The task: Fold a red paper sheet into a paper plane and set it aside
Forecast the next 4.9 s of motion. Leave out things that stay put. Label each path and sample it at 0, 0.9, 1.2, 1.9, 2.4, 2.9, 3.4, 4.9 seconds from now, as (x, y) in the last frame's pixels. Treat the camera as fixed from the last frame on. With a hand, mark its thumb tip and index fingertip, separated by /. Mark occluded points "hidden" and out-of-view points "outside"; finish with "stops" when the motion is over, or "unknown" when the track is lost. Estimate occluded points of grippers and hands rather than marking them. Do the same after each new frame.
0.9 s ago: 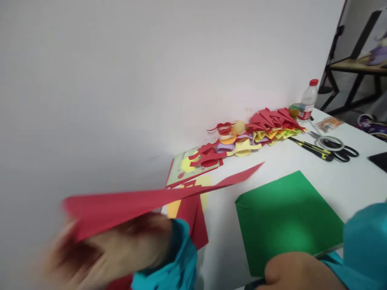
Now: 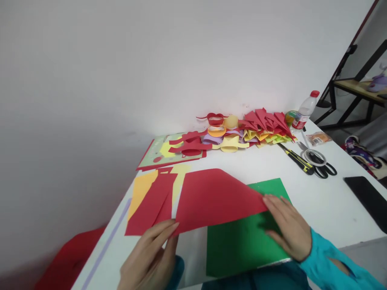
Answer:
red paper sheet: (216, 199) (257, 192) (258, 195) (259, 196) (261, 198) (261, 206) (257, 196) (251, 168)
left hand: (176, 230)/(180, 226) (204, 198)/(208, 188) (253, 227)/(260, 215) (220, 196)/(229, 191) (250, 242)/(246, 222) (257, 273)/(250, 230) (241, 227)/(240, 209) (234, 174)/(239, 168)
right hand: (269, 230)/(264, 202) (302, 236)/(289, 225) (275, 243)/(265, 235) (275, 249)/(268, 218) (273, 262)/(262, 225) (268, 263)/(261, 237) (271, 228)/(268, 228) (262, 169)/(258, 161)

